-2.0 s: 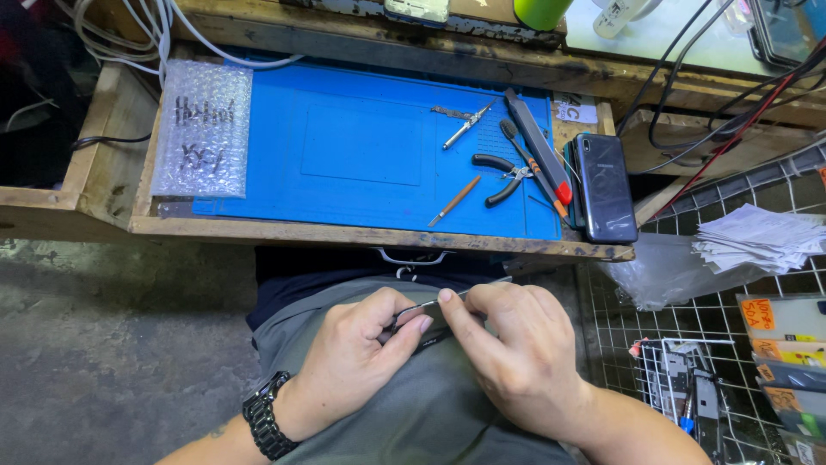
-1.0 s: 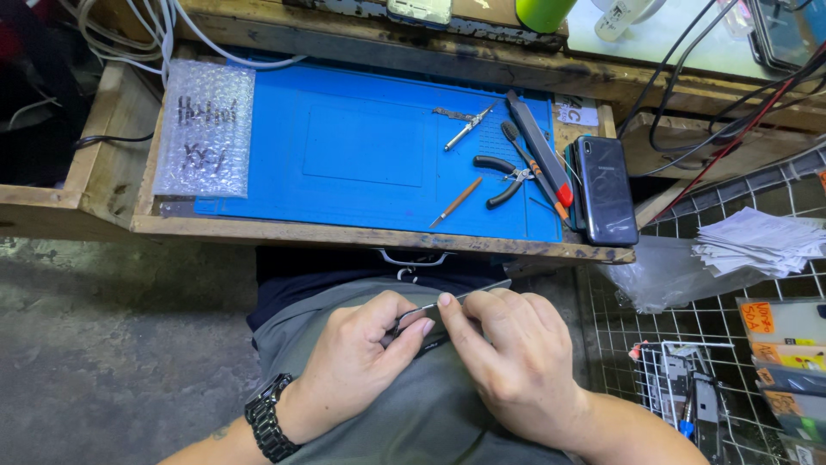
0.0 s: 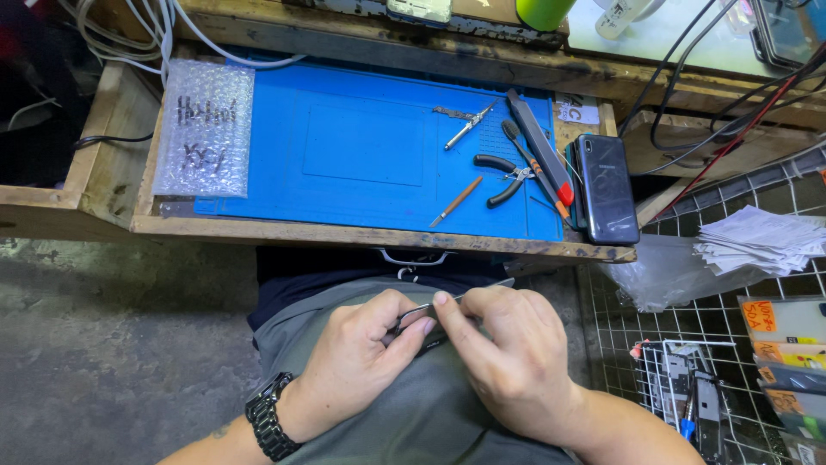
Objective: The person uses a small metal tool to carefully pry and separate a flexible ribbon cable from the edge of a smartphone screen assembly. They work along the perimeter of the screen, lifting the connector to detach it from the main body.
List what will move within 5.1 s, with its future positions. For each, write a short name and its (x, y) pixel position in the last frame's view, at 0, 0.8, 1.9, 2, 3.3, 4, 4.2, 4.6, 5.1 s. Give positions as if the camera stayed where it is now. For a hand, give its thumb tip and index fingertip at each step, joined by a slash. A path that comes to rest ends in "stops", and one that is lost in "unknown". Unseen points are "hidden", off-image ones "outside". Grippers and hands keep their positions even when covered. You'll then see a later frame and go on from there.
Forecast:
smartphone screen assembly with ribbon cable: (426, 307) (426, 306) (417, 315) (410, 316) (427, 311) (420, 303) (426, 303) (442, 298) (437, 297)
small metal pry tool: (434, 342) (432, 340) (437, 312) (431, 309) (462, 275) (461, 263) (464, 266) stops
left hand: (428, 324)/(413, 325) (426, 322)/(412, 321) (425, 326)/(418, 314) (425, 326)/(419, 313) (444, 303)/(455, 270) (438, 286)/(446, 262) (440, 286)/(451, 262) (444, 286)/(450, 259) (438, 285)/(446, 255)
right hand: (458, 330)/(441, 295) (452, 336)/(440, 295) (443, 322)/(429, 298) (440, 321)/(427, 299) (464, 285)/(457, 264) (455, 266)/(459, 256) (456, 268)/(459, 259) (468, 275)/(470, 269) (464, 274)/(467, 267)

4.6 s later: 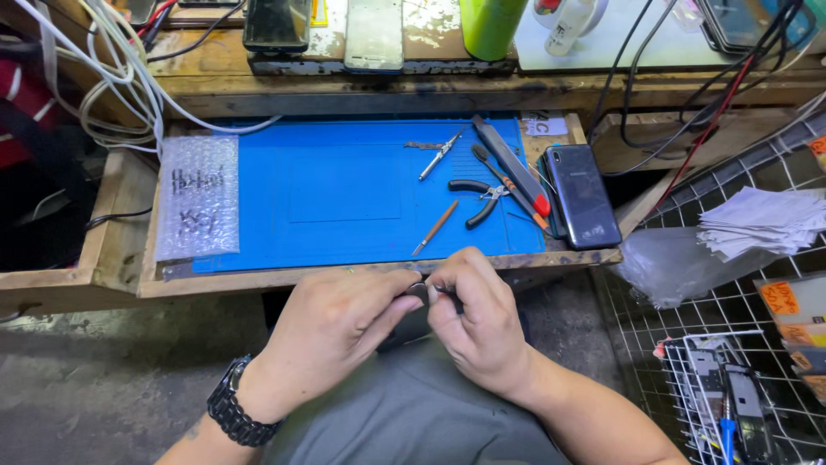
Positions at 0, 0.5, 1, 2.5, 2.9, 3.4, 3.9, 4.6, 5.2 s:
smartphone screen assembly with ribbon cable: (410, 318) (406, 317) (394, 314) (382, 307) (382, 308) (383, 311) (378, 305) (370, 331) (380, 339)
small metal pry tool: (436, 288) (433, 288) (424, 284) (413, 261) (407, 259) (406, 257) (429, 253) (433, 274) (409, 266)
left hand: (411, 306)/(412, 279) (407, 305)/(410, 276) (394, 294)/(395, 270) (367, 270)/(374, 259) (374, 272)/(378, 258) (381, 274)/(387, 257) (369, 268)/(373, 255) (348, 259)/(359, 251) (371, 268)/(382, 260)
right hand: (439, 293)/(437, 286) (435, 292)/(435, 285) (437, 288)/(439, 285) (394, 268)/(388, 262) (392, 267)/(393, 261) (401, 266)/(405, 260) (412, 256)/(416, 253) (425, 279)/(430, 279) (424, 278)/(421, 257)

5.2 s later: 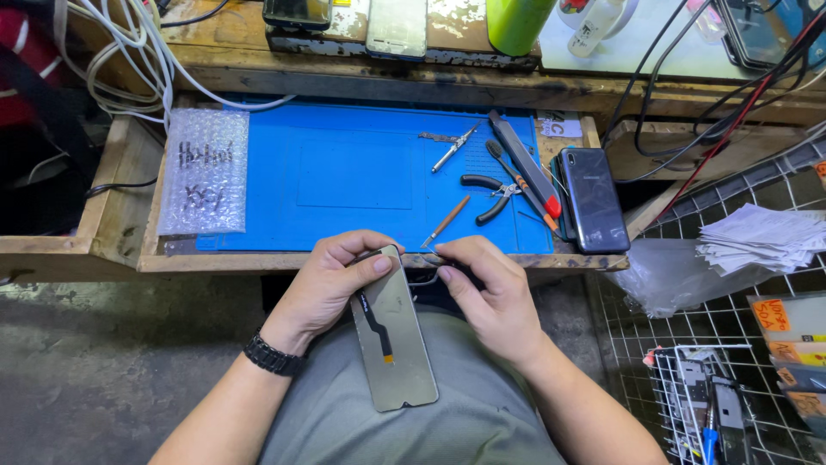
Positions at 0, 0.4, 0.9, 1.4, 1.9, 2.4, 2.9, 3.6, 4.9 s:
smartphone screen assembly with ribbon cable: (392, 332) (395, 336) (397, 336) (398, 337) (398, 340) (399, 356) (399, 356) (398, 355) (407, 328)
small metal pry tool: (429, 260) (415, 266) (415, 267) (416, 264) (421, 264) (430, 281) (428, 282) (424, 283) (438, 264)
left hand: (388, 259)/(399, 252) (390, 262)/(402, 255) (393, 264)/(404, 257) (395, 266)/(406, 258) (395, 266)/(408, 260) (406, 277)/(421, 276) (406, 279)/(421, 276) (403, 277)/(417, 271) (384, 256)/(393, 248)
right hand: (444, 273)/(442, 252) (436, 287)/(424, 263) (435, 286)/(423, 262) (438, 284)/(423, 257) (446, 281)/(432, 257) (465, 290)/(441, 273) (458, 296)/(437, 274) (449, 303)/(436, 278) (446, 285)/(431, 268)

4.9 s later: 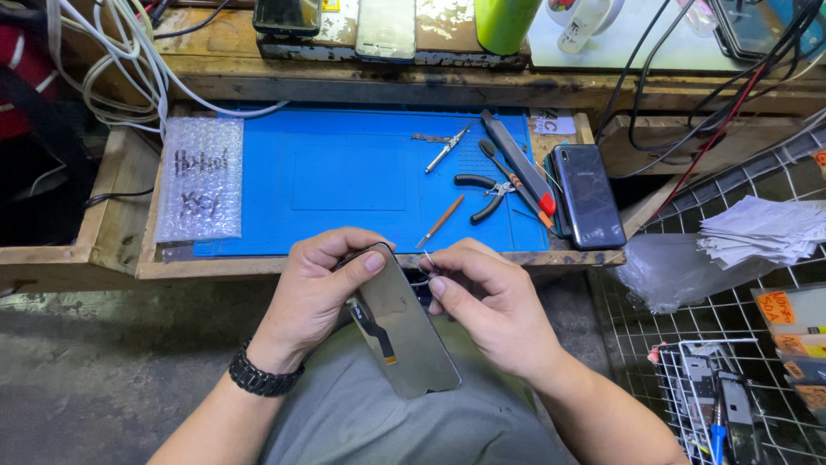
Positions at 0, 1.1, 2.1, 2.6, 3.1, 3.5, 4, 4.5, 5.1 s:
small metal pry tool: (430, 264) (411, 266) (417, 275) (414, 274) (414, 277) (418, 289) stops
left hand: (377, 257)/(385, 249) (381, 267)/(390, 257) (385, 276)/(395, 263) (385, 277)/(398, 266) (385, 281)/(396, 268) (384, 286)/(394, 271) stops
right hand: (438, 284)/(423, 268) (419, 288)/(403, 269) (428, 294)/(410, 276) (424, 292)/(407, 273) (425, 294)/(407, 272) (430, 307)/(415, 290) (426, 305)/(411, 290) (424, 297)/(409, 283) (431, 310)/(419, 279)

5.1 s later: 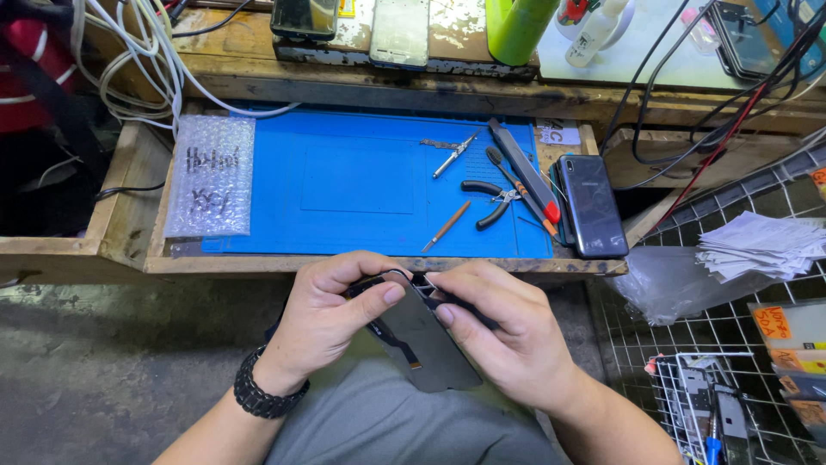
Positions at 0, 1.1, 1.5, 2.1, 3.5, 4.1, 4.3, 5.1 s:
smartphone screen assembly with ribbon cable: (422, 336) (421, 340) (422, 338) (423, 339) (411, 348) (408, 353) stops
small metal pry tool: (427, 288) (423, 294) (425, 295) (425, 292) (417, 290) (437, 268) (425, 286) (423, 297)
right hand: (442, 312)/(432, 281) (451, 317)/(432, 288) (454, 314)/(434, 287) (458, 315)/(434, 283) (447, 316)/(427, 280) (462, 295)/(449, 265) (460, 311)/(438, 282) (451, 322)/(430, 287)

